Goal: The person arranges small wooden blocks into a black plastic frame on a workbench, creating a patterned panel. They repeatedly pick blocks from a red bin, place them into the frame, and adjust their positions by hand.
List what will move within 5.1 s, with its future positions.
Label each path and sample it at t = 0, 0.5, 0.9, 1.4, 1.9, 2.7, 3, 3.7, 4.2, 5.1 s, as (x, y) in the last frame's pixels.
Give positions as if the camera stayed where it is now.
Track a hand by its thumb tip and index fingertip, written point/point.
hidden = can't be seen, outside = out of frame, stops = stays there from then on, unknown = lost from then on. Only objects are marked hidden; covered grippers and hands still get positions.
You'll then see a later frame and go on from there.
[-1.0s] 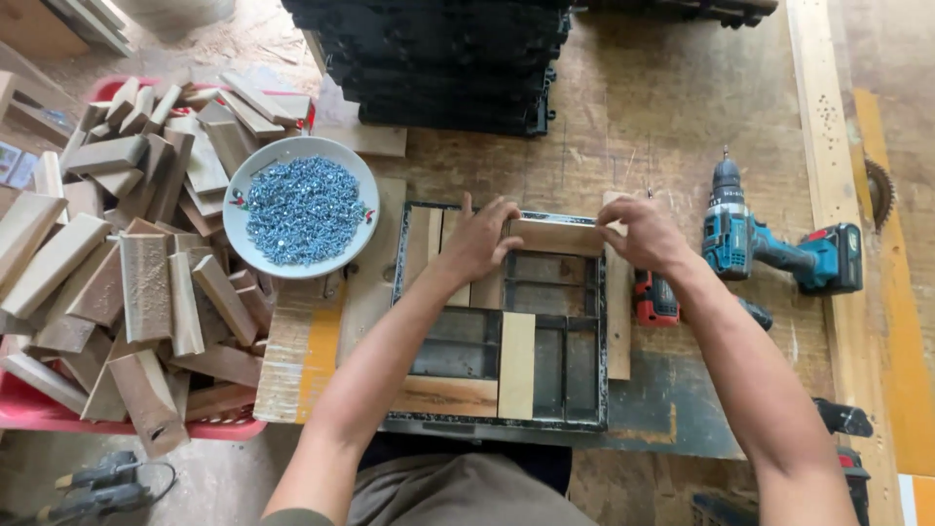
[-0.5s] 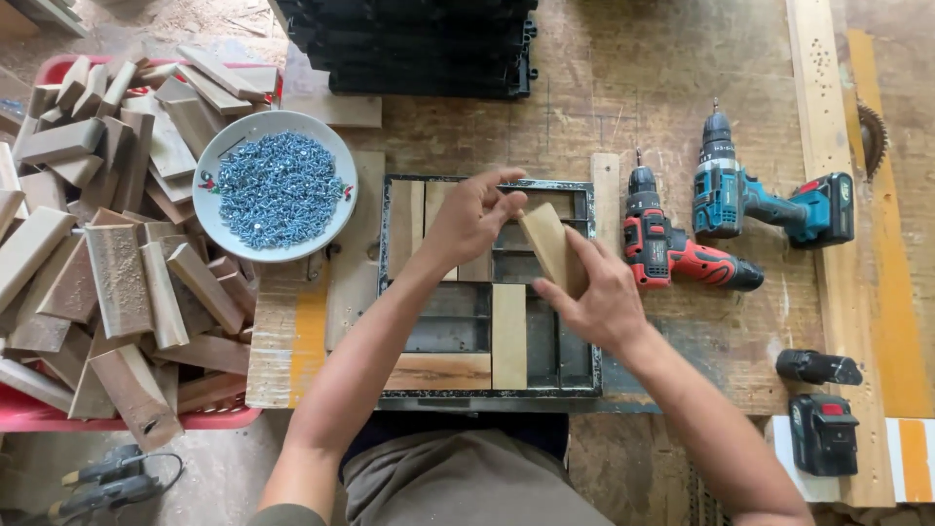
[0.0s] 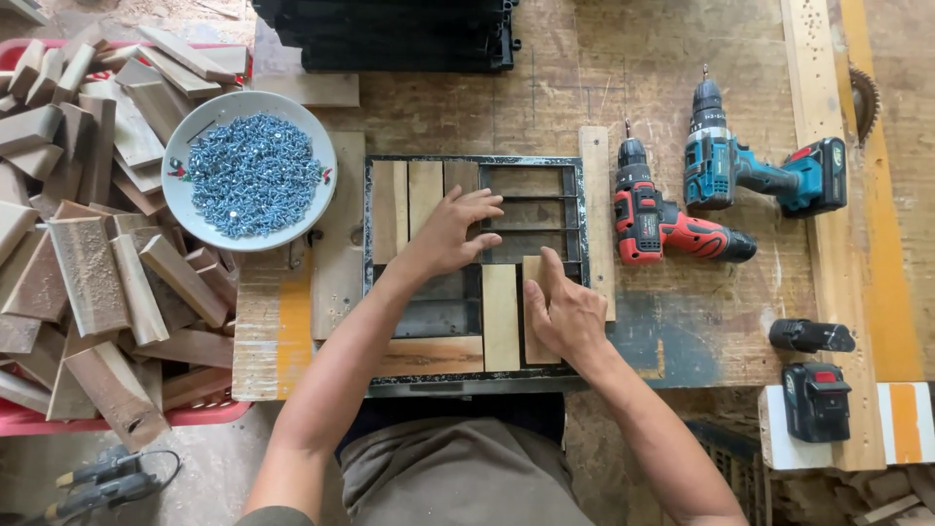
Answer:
small light-brown wooden block: (541, 310) (535, 317) (534, 317) (535, 318) (577, 303) (568, 316) (565, 317) (441, 278) (424, 284) (436, 282)
left hand: (499, 239)/(504, 215) (501, 251)/(502, 220) (501, 252)/(501, 223) (496, 259)/(501, 229) (538, 318)/(547, 256) (533, 324)/(542, 260) (532, 320)/(538, 244) (384, 221)/(409, 222) (374, 313)/(368, 273) (392, 304)/(381, 277)
right hand: (530, 282)/(544, 247) (514, 280)/(536, 262) (514, 291)/(539, 259) (523, 287)/(524, 260) (575, 268)/(573, 245) (560, 286)/(564, 256) (549, 297)/(566, 258) (435, 301)/(420, 264) (404, 302)/(389, 287) (455, 337)/(484, 281)

